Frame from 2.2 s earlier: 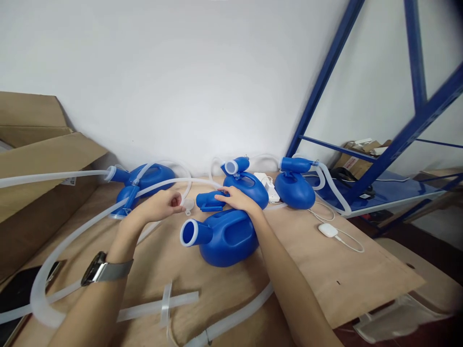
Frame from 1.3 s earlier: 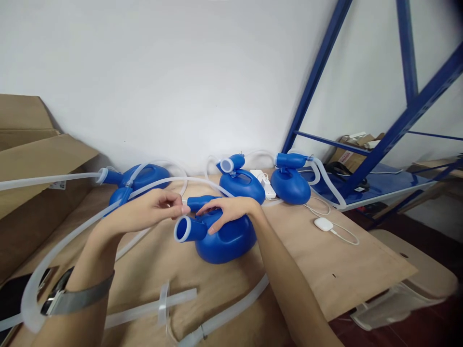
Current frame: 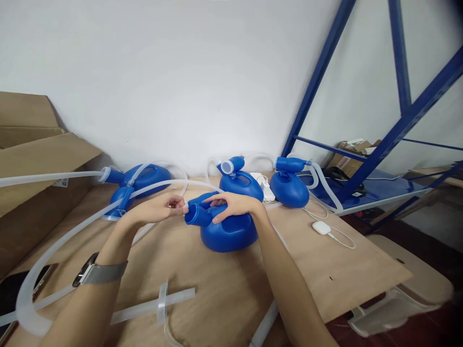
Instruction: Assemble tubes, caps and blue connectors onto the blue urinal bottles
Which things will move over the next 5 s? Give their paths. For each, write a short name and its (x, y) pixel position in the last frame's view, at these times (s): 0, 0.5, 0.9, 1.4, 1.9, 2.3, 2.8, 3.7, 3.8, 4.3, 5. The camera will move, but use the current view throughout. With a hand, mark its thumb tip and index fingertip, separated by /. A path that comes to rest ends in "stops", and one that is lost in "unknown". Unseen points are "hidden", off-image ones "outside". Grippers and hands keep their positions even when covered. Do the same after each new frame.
blue connector with handle: (204, 198) (204, 198) (204, 198) (204, 198) (199, 189) (192, 177) (200, 180) (209, 181) (209, 181) (208, 176) (205, 176)
white plastic ring: (182, 205) (167, 223) (166, 224) (165, 224) (165, 224) (165, 224) (165, 224) (173, 203) (173, 188) (188, 178) (187, 175)
left hand: (191, 211)/(178, 213) (174, 226)/(173, 220) (172, 227)/(176, 213) (186, 215)/(190, 197) unknown
right hand: (213, 225)/(202, 202) (210, 214)/(206, 196) (210, 213)/(207, 197) (214, 220)/(205, 201) (216, 220)/(207, 198) (205, 193)/(207, 163) (210, 180)/(217, 167) (214, 172)/(219, 167) (214, 172)/(218, 166) (211, 172)/(217, 161) (212, 168)/(215, 163)

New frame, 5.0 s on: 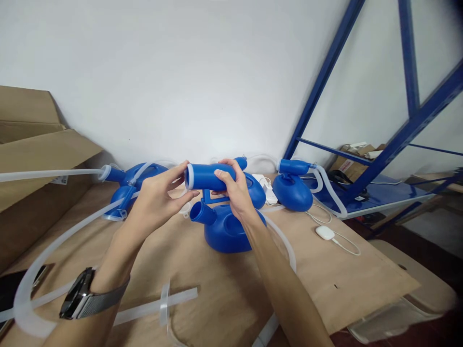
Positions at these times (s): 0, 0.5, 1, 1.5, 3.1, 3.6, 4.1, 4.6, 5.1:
blue connector with handle: (211, 177) (167, 180) (154, 230) (168, 239) (168, 239) (168, 239) (168, 239) (168, 239) (164, 232)
white plastic ring: (190, 176) (146, 173) (167, 206) hidden hidden (173, 210) stops
white plastic ring: (184, 209) (184, 209) (184, 209) (183, 209) (198, 206) (198, 207) (199, 208) (199, 209) (204, 197)
left hand: (199, 192)/(189, 164) (159, 177)/(152, 161) (174, 208)/(174, 197) (183, 217)/(184, 216) (214, 217)/(206, 202) (200, 184)/(212, 190) (212, 201)/(221, 191) (200, 190)/(204, 188) (178, 219)/(181, 204)
right hand: (215, 169)/(218, 163) (205, 200)/(203, 187) (213, 216)/(210, 196) (216, 227)/(211, 197) (214, 224)/(211, 198) (213, 227)/(208, 215) (212, 222)/(211, 217) (213, 218)/(209, 205) (217, 207)/(216, 193)

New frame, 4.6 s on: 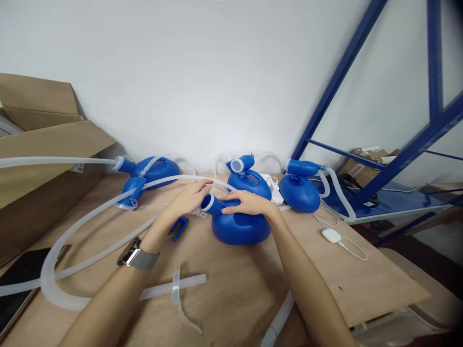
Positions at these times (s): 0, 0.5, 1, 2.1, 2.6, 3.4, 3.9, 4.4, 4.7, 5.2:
blue connector with handle: (176, 227) (173, 221) (163, 213) (214, 182) (220, 194) (218, 188) (231, 204) (258, 200) hidden (220, 189)
white plastic ring: (183, 202) (184, 202) (170, 190) (208, 172) hidden hidden hidden hidden hidden hidden
white plastic ring: (207, 202) (212, 191) (213, 189) hidden hidden hidden hidden hidden hidden hidden
translucent cap with strap: (198, 212) (198, 212) (194, 208) (210, 161) (212, 166) (211, 169) (215, 181) (227, 200) hidden (197, 166)
left hand: (209, 184)/(212, 183) (186, 211)/(189, 197) (180, 200)/(177, 181) (218, 179)/(207, 150) (211, 176)/(214, 160) (224, 182)/(217, 162) (197, 160)/(230, 166) (222, 199)/(244, 187) (210, 178)/(230, 172) (210, 168)/(202, 145)
right hand: (220, 211)/(217, 200) (224, 201)/(224, 188) (205, 224)/(194, 216) (230, 174)/(231, 175) (235, 175)/(221, 173) (235, 183)/(236, 189) (242, 208)/(237, 203) (252, 224)/(243, 211) (255, 211)/(237, 186) (230, 184)/(218, 178)

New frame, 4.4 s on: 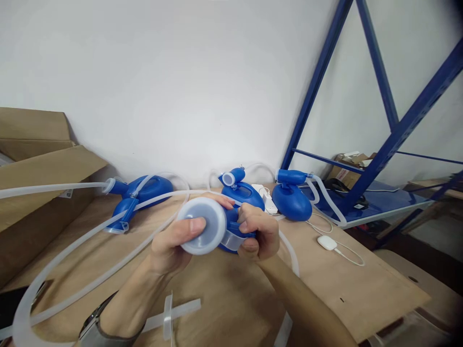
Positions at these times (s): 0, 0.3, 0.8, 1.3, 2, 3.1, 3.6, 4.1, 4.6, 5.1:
blue connector with handle: (229, 224) (225, 215) (199, 213) (200, 215) (199, 214) (201, 214) (201, 208) (202, 207) stops
translucent cap with strap: (202, 226) (197, 210) (182, 192) (183, 196) (183, 199) (185, 200) (184, 205) (185, 203) (183, 210) (182, 210)
left hand: (206, 220)/(229, 205) (192, 202)/(216, 191) (196, 190)/(190, 167) (197, 190)/(197, 184) (200, 197)/(201, 186) (205, 195)/(201, 184) (206, 197)/(199, 186) (204, 197)/(198, 183) (205, 201)/(201, 190) (205, 201)/(201, 187)
right hand: (237, 242)/(231, 229) (238, 229)/(221, 205) (217, 202)/(206, 197) (210, 211)/(200, 199) (213, 201)/(206, 199) (211, 207)/(209, 199) (224, 203)/(214, 199) (217, 211)/(208, 202) (220, 212)/(206, 191) (219, 215)/(203, 197)

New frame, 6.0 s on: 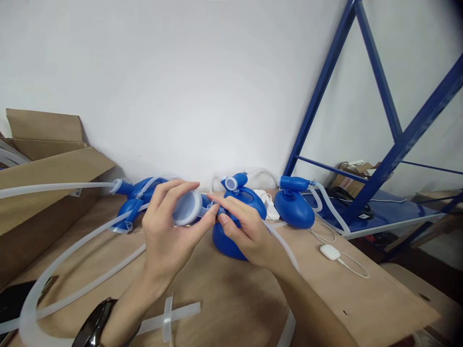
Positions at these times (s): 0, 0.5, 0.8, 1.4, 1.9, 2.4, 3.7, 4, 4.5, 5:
blue connector with handle: (204, 204) (209, 206) (212, 205) (213, 202) (224, 212) (221, 205) (186, 249) stops
white plastic ring: hidden hidden hidden (180, 197) (187, 209) (194, 205) hidden hidden hidden hidden
translucent cap with strap: (186, 207) (189, 216) (191, 213) (179, 193) (185, 206) (191, 204) (169, 235) (169, 235) hidden hidden
long translucent corrugated tube: (64, 255) (64, 255) (64, 255) (64, 255) (64, 255) (64, 255) (77, 253) (79, 243) (82, 238) (90, 231)
translucent tube cap with strap: (168, 318) (168, 318) (168, 318) (168, 318) (168, 318) (168, 318) (186, 235) (193, 213) (189, 211) (199, 221)
left hand: (209, 200)/(200, 185) (210, 206)/(204, 193) (211, 205)/(203, 190) (181, 182)/(193, 179) (185, 194)/(208, 176) (209, 204)/(207, 180) (190, 215)/(192, 211) (193, 217)/(198, 211) (185, 212)/(185, 218) (193, 217)/(188, 226)
right hand: (219, 215)/(202, 196) (223, 216)/(203, 198) (226, 213)/(205, 196) (215, 226)/(224, 173) (222, 233)/(221, 190) (227, 202)/(217, 186) (206, 222)/(204, 222) (211, 209)/(209, 208) (218, 227)/(218, 210) (208, 237)/(211, 222)

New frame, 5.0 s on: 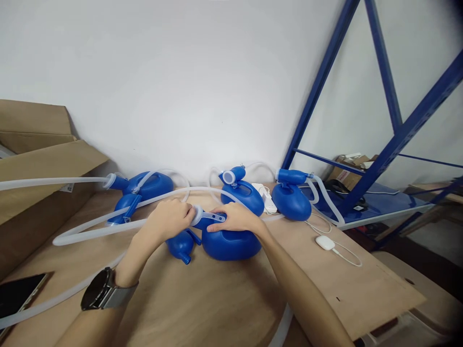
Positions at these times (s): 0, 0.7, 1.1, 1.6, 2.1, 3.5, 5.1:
long translucent corrugated tube: (83, 227) (89, 231) (86, 225) (93, 224) (92, 224) (104, 229) (92, 229)
translucent tube cap with strap: (196, 215) (197, 214) (198, 210) (197, 208) (198, 209) (197, 213) (209, 212)
left hand: (191, 210)/(185, 220) (190, 209)/(189, 217) (197, 201)/(194, 204) (205, 219)/(200, 201) (206, 219)/(202, 203) (200, 198)/(200, 203) (210, 210)/(205, 217)
right hand: (206, 230)/(208, 216) (203, 222)/(210, 221) (208, 216)/(211, 212) (208, 215)/(219, 221) (209, 216)/(215, 219) (220, 210)/(211, 213) (215, 215)/(210, 216)

